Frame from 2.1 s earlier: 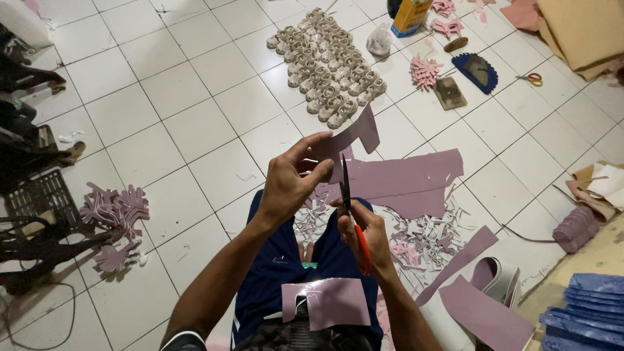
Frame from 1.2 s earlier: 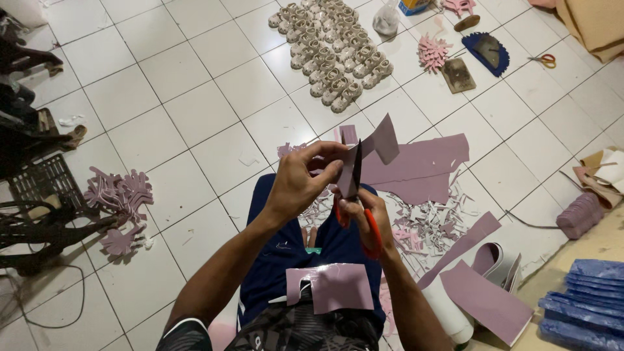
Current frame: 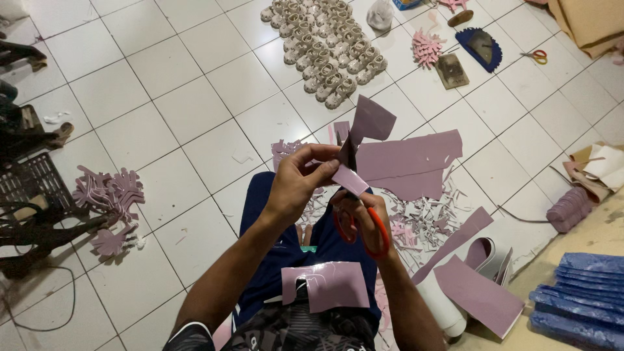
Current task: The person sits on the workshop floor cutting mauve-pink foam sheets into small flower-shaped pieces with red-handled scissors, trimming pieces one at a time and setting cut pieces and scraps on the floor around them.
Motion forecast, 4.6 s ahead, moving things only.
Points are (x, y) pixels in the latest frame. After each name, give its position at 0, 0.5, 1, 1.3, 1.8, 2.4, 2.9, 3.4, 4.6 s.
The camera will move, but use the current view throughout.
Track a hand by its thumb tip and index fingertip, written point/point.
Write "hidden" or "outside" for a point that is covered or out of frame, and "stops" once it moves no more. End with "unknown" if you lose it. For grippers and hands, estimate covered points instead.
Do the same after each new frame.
red-handled scissors: (357, 201) (353, 201) (351, 209) (353, 210) (354, 219) (358, 221) (362, 210) stops
U-shaped mauve foam piece: (351, 142) (343, 146) (346, 158) (348, 159) (348, 172) (350, 184) (356, 195) (359, 188) (324, 188)
left hand: (334, 164)/(338, 152) (336, 167)/(333, 149) (335, 175)/(340, 151) (341, 178)/(343, 153) (340, 175)/(340, 149) (344, 174)/(335, 134) (344, 177)/(348, 160) (342, 175)/(342, 163) (319, 154)/(318, 150)
right hand: (350, 197)/(335, 205) (343, 201)/(336, 212) (338, 209)/(327, 205) (342, 209)/(331, 211) (341, 213)/(333, 210) (344, 216)/(337, 221) (353, 213)/(340, 206) (354, 210)/(341, 213) (354, 210)/(341, 216)

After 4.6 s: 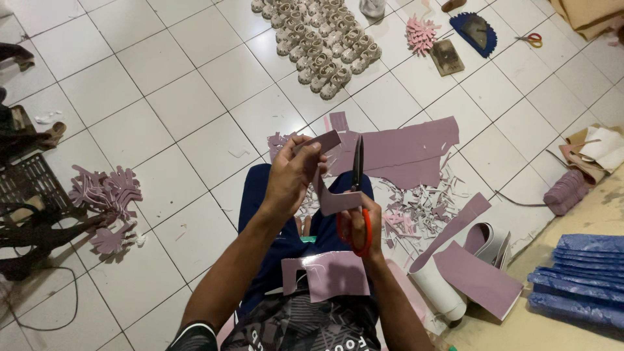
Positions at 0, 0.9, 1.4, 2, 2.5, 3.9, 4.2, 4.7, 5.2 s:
red-handled scissors: (356, 195) (361, 201) (355, 201) (369, 187) (416, 191) (360, 201) stops
U-shaped mauve foam piece: (321, 177) (312, 166) (312, 166) (331, 205) (355, 188) (311, 137) (317, 141) (321, 142) (326, 156)
left hand: (315, 143)/(314, 139) (325, 159)/(323, 151) (329, 163)/(328, 155) (335, 170)/(334, 168) (387, 182)/(385, 171) (339, 149)/(332, 119) (345, 153)/(340, 123) (350, 154)/(346, 124) (348, 156)/(350, 140)
right hand: (352, 198)/(340, 204) (350, 203)/(342, 196) (342, 207)/(339, 202) (367, 185)/(353, 189) (396, 180)/(400, 177) (354, 202)/(344, 200) (352, 204)/(345, 200) (356, 203)/(348, 207) (352, 201)/(348, 205)

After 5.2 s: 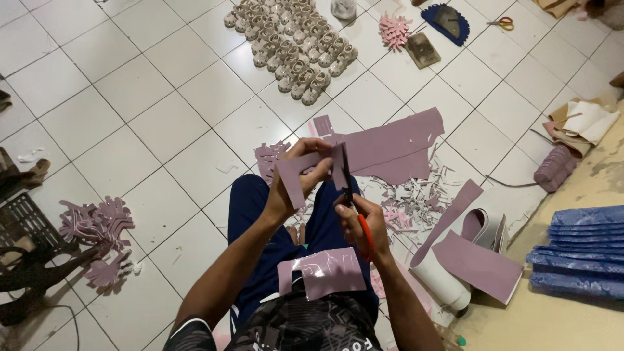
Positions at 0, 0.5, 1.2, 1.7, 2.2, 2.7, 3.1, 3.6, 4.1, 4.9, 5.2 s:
U-shaped mauve foam piece: (307, 164) (315, 173) (318, 175) (292, 154) (298, 154) (309, 121) (323, 118) (334, 130) (330, 135) (334, 152) (341, 166)
left hand: (329, 161)/(329, 145) (333, 170)/(334, 158) (337, 175)/(335, 161) (323, 165)/(322, 150) (330, 170)/(327, 151) (324, 164)/(317, 139) (319, 153)/(321, 136) (331, 166)/(333, 150) (327, 161)/(327, 137) (333, 166)/(330, 138) (338, 180)/(338, 153)
right hand: (339, 206)/(336, 210) (347, 202)/(336, 206) (342, 196)/(338, 203) (338, 198)/(329, 192) (340, 197)/(330, 192) (341, 199)/(330, 206) (336, 205)/(331, 213) (345, 202)/(331, 205) (336, 206)/(327, 203) (337, 208)/(334, 216) (340, 201)/(336, 208)

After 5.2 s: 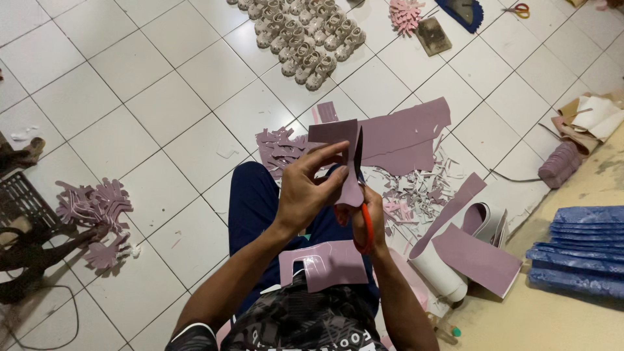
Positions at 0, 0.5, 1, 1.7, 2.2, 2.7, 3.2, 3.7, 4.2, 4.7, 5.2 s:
red-handled scissors: (358, 193) (356, 199) (356, 198) (342, 194) (322, 186) (296, 189) (296, 189) (301, 188) (311, 196) stops
U-shaped mauve foam piece: (349, 158) (343, 183) (355, 193) (331, 193) (307, 197) (263, 187) (256, 187) (253, 172) (250, 165) (261, 167) (265, 173)
left hand: (346, 173)/(346, 144) (335, 155)/(337, 139) (341, 168)/(342, 153) (324, 169)/(316, 144) (302, 172)/(290, 143) (261, 167)/(256, 135) (280, 170)/(262, 139) (273, 157)/(256, 131) (274, 160)/(273, 137) (281, 169)/(283, 142) (288, 169)/(289, 148)
right hand: (346, 193)/(341, 200) (340, 205)/(337, 205) (342, 197)/(334, 196) (334, 195)/(322, 190) (314, 192)/(305, 184) (282, 193)/(279, 194) (285, 186)/(281, 196) (291, 188)/(284, 196) (299, 197)/(294, 197) (302, 198)/(296, 198) (310, 195)/(301, 208)

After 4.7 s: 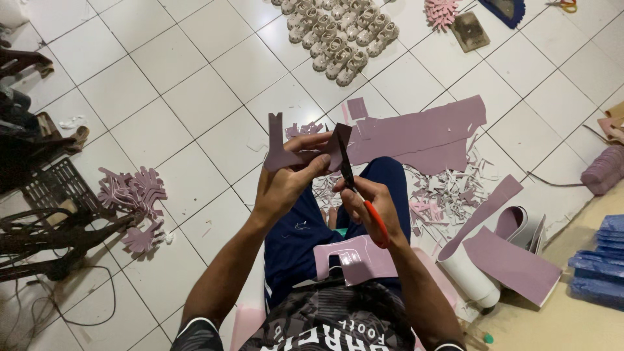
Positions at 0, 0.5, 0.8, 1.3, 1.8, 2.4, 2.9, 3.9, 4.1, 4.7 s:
red-handled scissors: (355, 191) (354, 187) (354, 187) (352, 186) (396, 207) (404, 200) (362, 203) (357, 199) (357, 200) (363, 198)
U-shaped mauve foam piece: (306, 157) (308, 164) (313, 166) (313, 165) (310, 123) hidden hidden hidden hidden hidden
notched rectangular mauve foam sheet: (358, 259) (358, 259) (358, 259) (358, 259) (358, 259) (364, 175) (341, 122) (344, 139) (343, 140) (340, 151)
left hand: (326, 159)/(329, 134) (333, 160)/(332, 140) (336, 159)/(335, 140) (340, 159)/(337, 137) (324, 119)/(320, 118) (346, 183)/(344, 175) (328, 145)/(321, 143) (339, 166)/(333, 157) (334, 165)/(331, 155) (329, 159)/(333, 152)
right hand: (345, 191)/(336, 191) (352, 187)/(340, 201) (352, 187)/(341, 205) (350, 185)/(336, 198) (399, 197)/(382, 208) (401, 197)/(387, 205) (353, 206)/(346, 201) (351, 199)/(338, 204) (351, 198)/(341, 207) (353, 200)/(343, 202)

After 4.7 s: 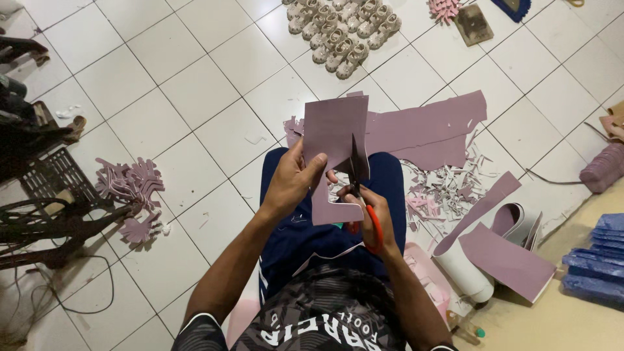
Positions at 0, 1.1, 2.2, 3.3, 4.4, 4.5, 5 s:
red-handled scissors: (358, 193) (366, 243) (377, 221) (357, 208) (349, 203) stops
notched rectangular mauve foam sheet: (334, 146) (344, 220) (331, 159) (297, 133) (340, 125) (341, 125) (348, 131)
left hand: (324, 154)/(329, 146) (346, 216)/(339, 221) (335, 173)/(331, 162) (326, 161)/(321, 152) (317, 153)/(318, 125) (320, 157)/(322, 126) (326, 160)/(329, 129)
right hand: (348, 195)/(339, 197) (362, 236)/(358, 259) (378, 215)/(362, 220) (345, 210)/(341, 209) (341, 208)/(336, 203) (338, 206)/(334, 200) (343, 204)/(338, 212)

